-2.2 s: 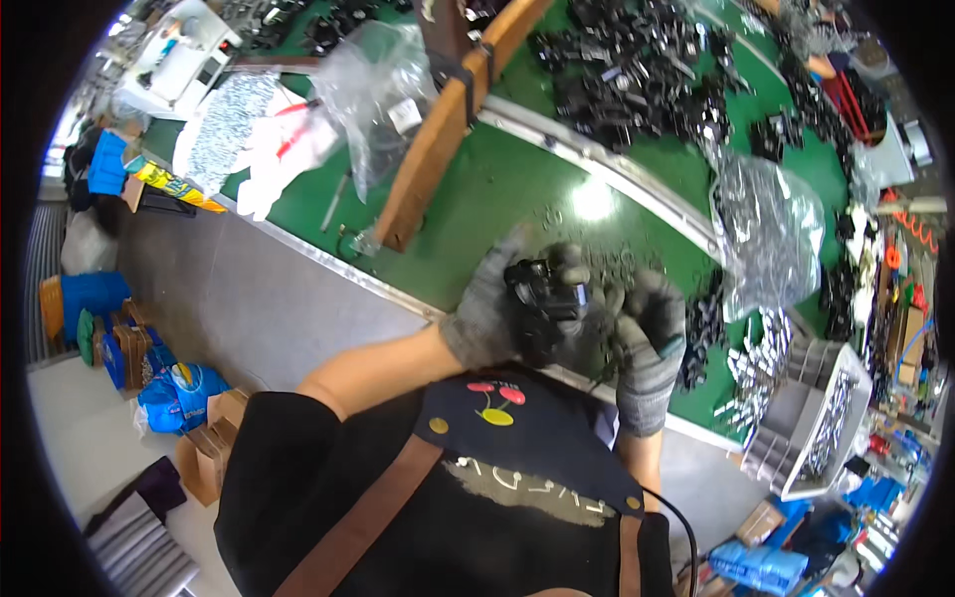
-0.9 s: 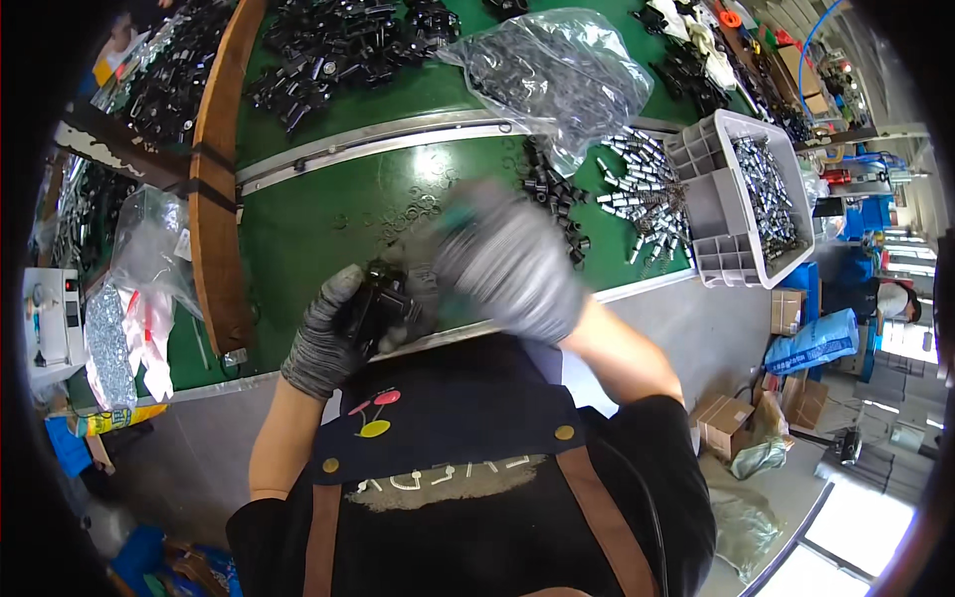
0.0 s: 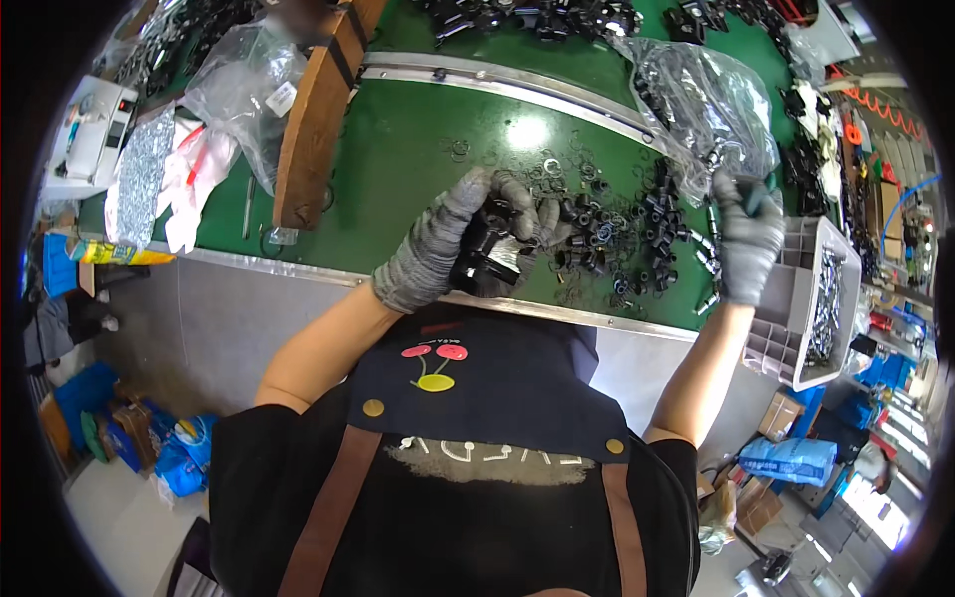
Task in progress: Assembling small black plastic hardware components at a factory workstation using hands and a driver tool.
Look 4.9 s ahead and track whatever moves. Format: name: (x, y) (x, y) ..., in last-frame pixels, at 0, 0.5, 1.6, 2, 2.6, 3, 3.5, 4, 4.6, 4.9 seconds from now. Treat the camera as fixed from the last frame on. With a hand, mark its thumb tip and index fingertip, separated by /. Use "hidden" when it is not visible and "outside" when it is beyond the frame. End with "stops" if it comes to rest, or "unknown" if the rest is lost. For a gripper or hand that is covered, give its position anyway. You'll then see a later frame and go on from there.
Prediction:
green-handled pliers: (751, 197) (559, 228) (465, 105) (452, 111) (583, 123) (564, 213) (514, 227) (538, 251) (498, 248) (528, 241)
black plastic latch housing: (489, 248) (496, 263) (489, 271) (488, 277) (496, 252) (525, 270) (517, 277) stops
silver metal pin: hidden (515, 222) hidden hidden (504, 230) (537, 245) (536, 253) (527, 261) stops
left hand: (489, 172)/(529, 205) (504, 193)/(531, 213) (516, 297)/(514, 279) (517, 300)/(511, 281) (503, 216)/(528, 224) (528, 217)/(545, 215) (535, 241)/(542, 211) (528, 254)/(540, 222) (530, 253)/(548, 222) (536, 253)/(546, 217)
right hand: (716, 179)/(729, 183) (501, 255)/(544, 165) (446, 115)/(508, 58) (440, 118)/(494, 62) (719, 74)/(666, 1) (682, 199)/(653, 68) (560, 290)/(626, 89) (619, 377)/(663, 197) (580, 349)/(642, 170) (593, 293)/(639, 135)

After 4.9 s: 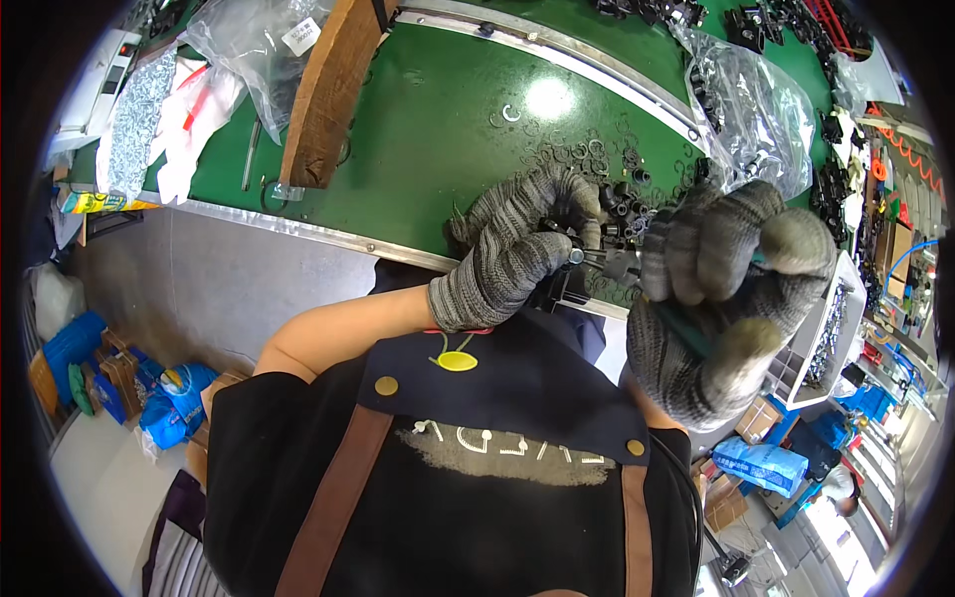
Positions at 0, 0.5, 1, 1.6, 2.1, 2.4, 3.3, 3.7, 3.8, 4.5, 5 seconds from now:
green-handled pliers: (649, 281) (649, 314) (640, 314) (648, 306) (709, 372) (698, 263) (696, 224) (702, 224) (701, 242) (672, 246) (671, 287)
black plastic latch housing: (557, 278) (561, 278) (565, 276) (566, 271) (555, 266) (555, 270) (555, 285) (553, 270) (559, 269) (560, 265) (579, 266)
silver metal pin: (576, 255) (580, 255) (581, 251) (582, 250) hidden hidden (566, 272) (561, 248) (565, 251) (569, 245) (585, 251)
left hand: (589, 251)/(597, 209) (586, 247)/(595, 211) (592, 246)/(595, 208) (590, 247)/(596, 215) (581, 245)/(587, 196) (573, 230)/(568, 180) (544, 215)/(604, 208) (516, 182)/(603, 196) (527, 187)/(604, 196) (537, 206)/(607, 178) (577, 221)/(614, 190)
right hand: (729, 372)/(780, 189) (707, 422)/(820, 242) (668, 463)/(783, 320) (649, 469)/(745, 351) (655, 272)/(695, 270) (639, 238)/(677, 203) (677, 215)/(688, 202) (668, 214)/(685, 203) (652, 226)/(677, 209) (631, 236)/(680, 178) (728, 386)/(819, 260)

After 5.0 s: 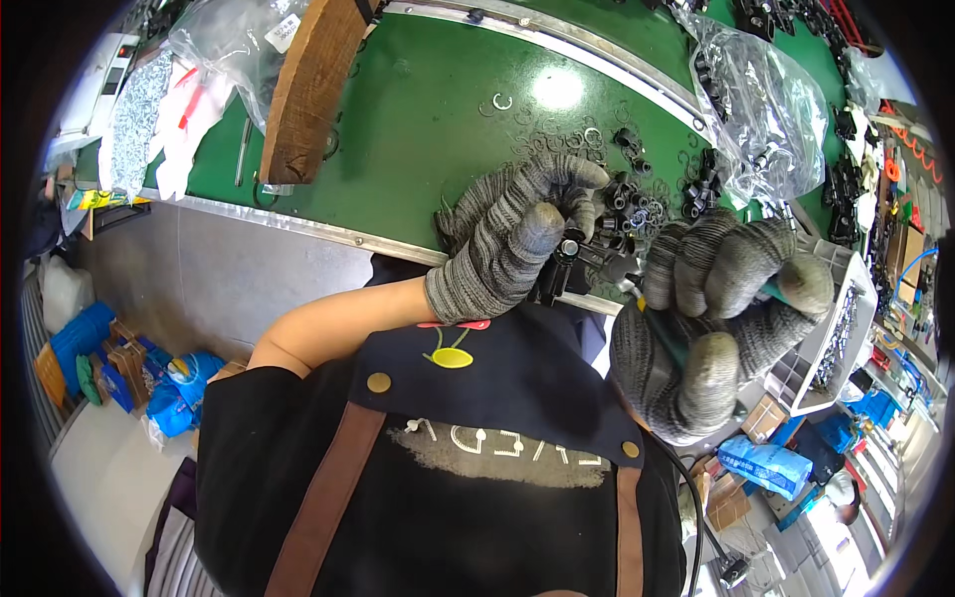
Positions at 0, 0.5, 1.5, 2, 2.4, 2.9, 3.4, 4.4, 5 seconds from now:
green-handled pliers: (649, 296) (599, 302) (701, 322) (656, 227) (611, 224) (646, 270) (642, 278) (648, 291) hidden
black plastic latch housing: (563, 264) (568, 277) (548, 246) (543, 253) (546, 254) (551, 260) (550, 267) (593, 228) outside
silver metal pin: (570, 248) hidden hidden (552, 232) hidden hidden hidden (606, 221) hidden
left hand: (556, 216)/(605, 182) (594, 229)/(607, 203) (571, 236)/(586, 193) (526, 196)/(578, 178) (563, 209)/(579, 173) (570, 230)/(582, 173) (563, 244)/(571, 193) (607, 270)/(598, 147) (511, 154)/(505, 136)
right hand: (710, 416)/(830, 270) (625, 380)/(722, 310) (824, 294)/(825, 230) (593, 193)/(610, 170) (577, 229)/(582, 172) (678, 236)/(793, 174) (604, 258)/(622, 201) (629, 240)/(617, 196) outside

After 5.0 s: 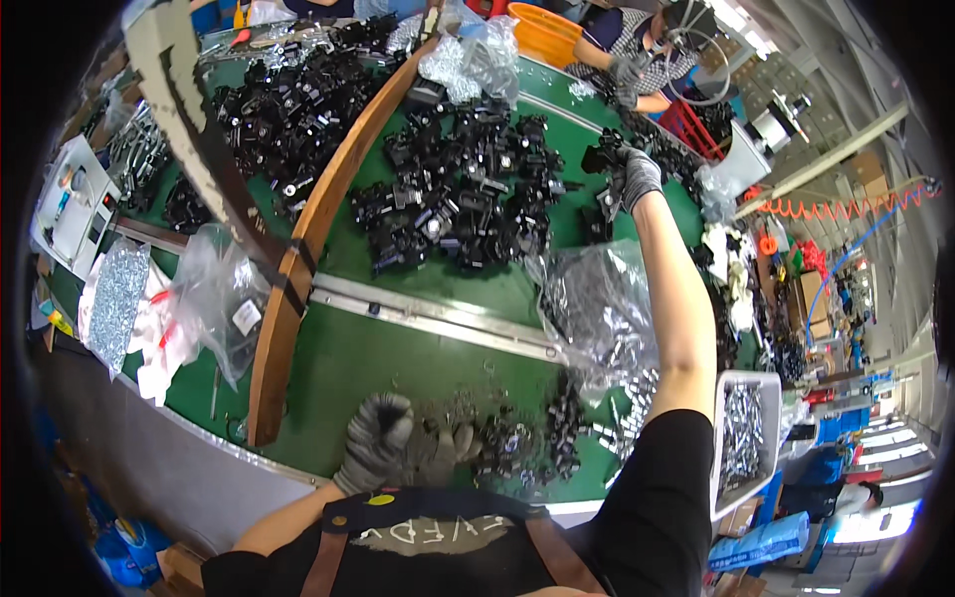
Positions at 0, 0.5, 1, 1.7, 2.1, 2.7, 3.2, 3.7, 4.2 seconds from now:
green-handled pliers: hidden hidden hidden (542, 441) (571, 433) (648, 416) (545, 474) (495, 464) (522, 468)
black plastic latch housing: (606, 155) (610, 130) hidden hidden hidden hidden hidden hidden hidden
black plastic latch housing: (603, 193) (603, 193) (615, 194) (476, 419) (413, 440) (437, 489) (406, 510) (428, 479) (433, 468)
silver metal pin: hidden hidden hidden hidden hidden hidden (515, 430) (461, 466) (442, 458)
left hand: (406, 421)/(401, 408) (406, 422)/(401, 416) (411, 413)/(406, 407) (467, 433)/(481, 405) (414, 453)/(426, 400) (423, 450)/(468, 434) (394, 473)/(456, 447) (464, 512)/(466, 454) (459, 496)/(465, 442)
right hand: (615, 142)/(609, 147) (616, 147)/(627, 153) (605, 182)/(614, 183) (530, 360)/(491, 376) (556, 433)/(560, 417) (630, 406)/(638, 397) (513, 440)/(506, 421) (451, 480)/(467, 452) (483, 483)/(497, 436)

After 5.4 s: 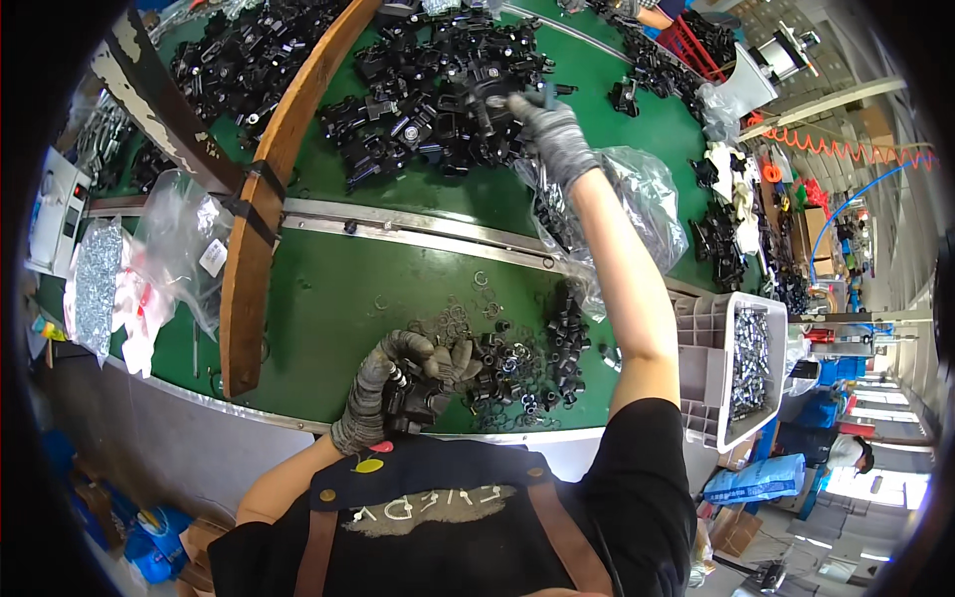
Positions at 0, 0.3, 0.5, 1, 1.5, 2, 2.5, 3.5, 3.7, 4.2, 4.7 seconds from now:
green-handled pliers: (546, 99) (538, 113) (580, 111) (597, 111) (614, 111) (560, 109) (604, 156) hidden hidden (630, 150) (604, 55)
black plastic latch housing: (412, 397) (408, 392) (394, 377) (382, 349) (386, 361) (389, 399) (404, 409) (355, 375) (368, 374) stops
black plastic latch housing: (624, 99) (624, 99) (624, 99) (622, 95) (582, 86) hidden hidden hidden hidden hidden hidden
bunch of black plastic housings: (718, 242) (718, 242) (718, 242) (718, 242) (718, 242) (718, 242) (718, 242) (692, 192) (682, 153) (650, 89) hidden
silver metal pin: hidden hidden hidden (362, 330) (365, 334) (368, 371) (388, 392) (326, 352) (341, 345) stops
left hand: (374, 349)/(425, 347) (366, 342)/(422, 342) (347, 327)/(406, 328) (334, 301)/(392, 304) (342, 310)/(397, 309) (346, 346)/(397, 343) (367, 368)/(407, 358) (307, 321)/(366, 321) (317, 316)/(375, 319) (313, 320)/(372, 322) (309, 324)/(369, 322)
right hand: (516, 100)/(514, 101) (518, 118)/(524, 110) (570, 111)/(578, 103) (617, 89)/(637, 93) (617, 90)/(607, 83) (566, 122)/(568, 111) (598, 166)/(606, 153) (715, 206)/(713, 216) (720, 163)/(719, 167) (631, 163)/(622, 143) (609, 51)/(608, 42)

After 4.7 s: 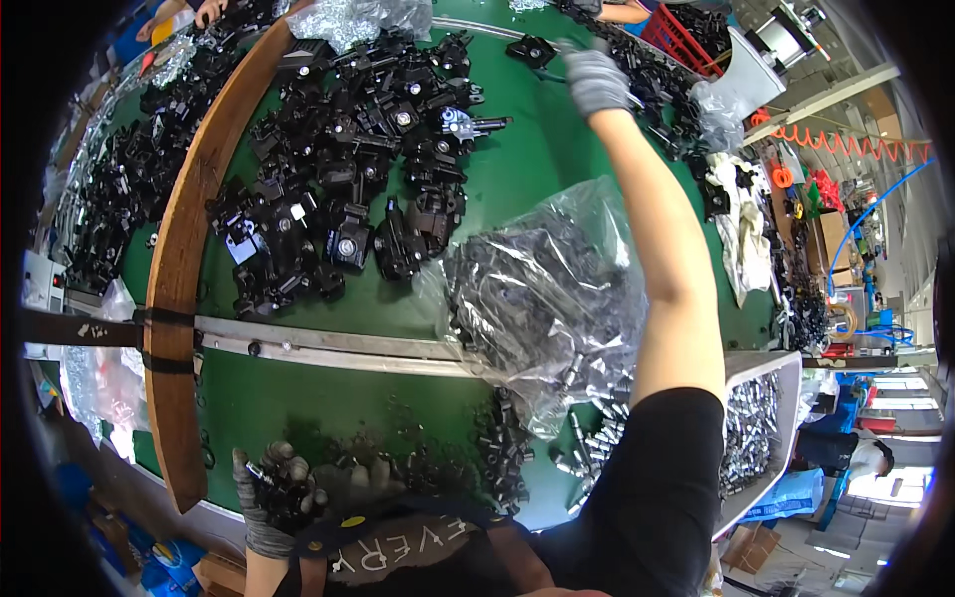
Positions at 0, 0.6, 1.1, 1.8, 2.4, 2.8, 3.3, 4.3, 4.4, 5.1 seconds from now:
green-handled pliers: (567, 67) (584, 118) (619, 292) (433, 593) (493, 517) (514, 518) (491, 530) (513, 526) (519, 519) (481, 499)
black plastic latch housing: (286, 494) (292, 489) (300, 513) (325, 541) (329, 542) (325, 535) (320, 534) stops
black plastic latch housing: (530, 51) (616, 83) hidden hidden hidden hidden hidden hidden hidden hidden
silver metal pin: (258, 473) (266, 472) hidden hidden hidden (313, 520) (304, 517) stops
left hand: (236, 448)/(286, 449) (241, 451)/(291, 449) (257, 475)/(303, 472) (314, 529)/(333, 497) (311, 527)/(332, 493) (303, 516)/(329, 483) (289, 510)/(321, 483) (291, 509)/(324, 479) (288, 509)/(323, 478) (283, 502)/(317, 483)
right hand: (572, 62)/(571, 50) (619, 70)/(633, 50) (641, 293)/(637, 207) outside/(523, 543) (479, 524)/(530, 489) (503, 528)/(557, 488) (532, 549)/(566, 510) (538, 535)/(570, 496) (553, 533)/(580, 491) (498, 507)/(478, 456)

